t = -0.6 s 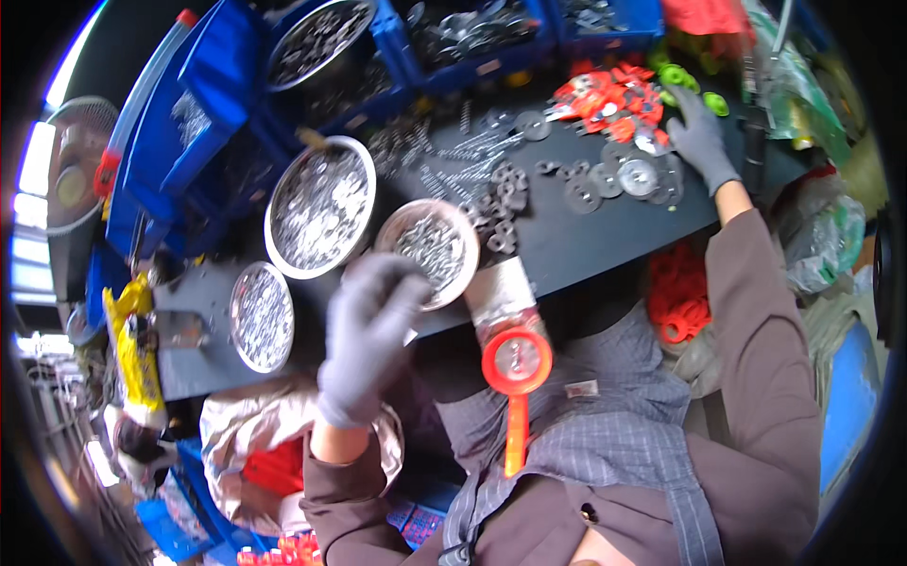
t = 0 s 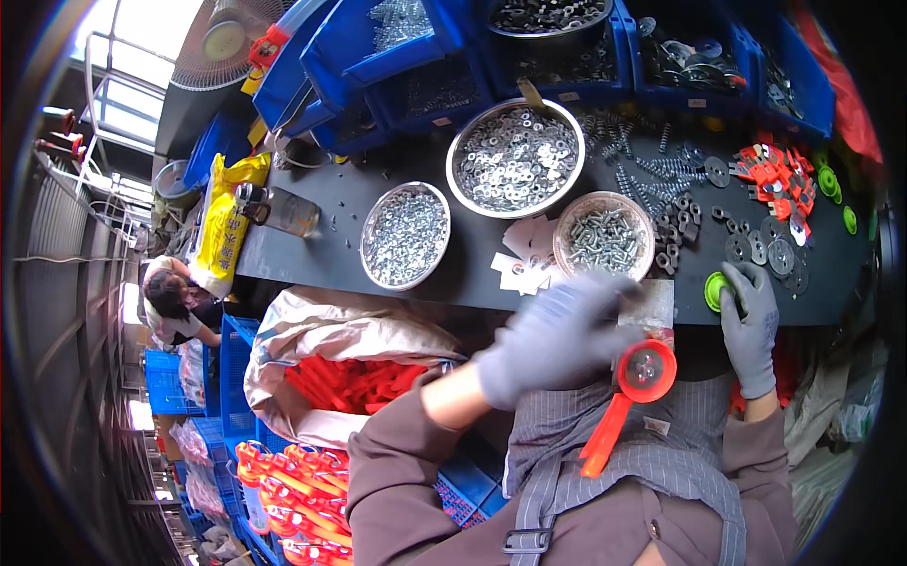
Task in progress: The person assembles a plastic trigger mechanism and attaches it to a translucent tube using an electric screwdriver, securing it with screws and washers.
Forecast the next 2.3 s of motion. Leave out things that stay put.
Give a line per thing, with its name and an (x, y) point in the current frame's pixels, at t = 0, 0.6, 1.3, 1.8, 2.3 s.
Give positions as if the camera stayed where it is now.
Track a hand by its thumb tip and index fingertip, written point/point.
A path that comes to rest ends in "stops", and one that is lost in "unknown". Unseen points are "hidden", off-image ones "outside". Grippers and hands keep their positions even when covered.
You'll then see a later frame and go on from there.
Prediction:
green plastic cap: (717, 291) (647, 368) (643, 368) (649, 372) (638, 373)
left hand: (627, 330)/(626, 292) (400, 233)/(399, 221) (607, 396)/(639, 374) (613, 395)/(634, 377) (572, 341)/(580, 333)
right hand: (726, 297)/(724, 269) (645, 401)/(652, 347) (638, 402)/(639, 352) (644, 399)/(637, 353) (659, 383)/(670, 351)

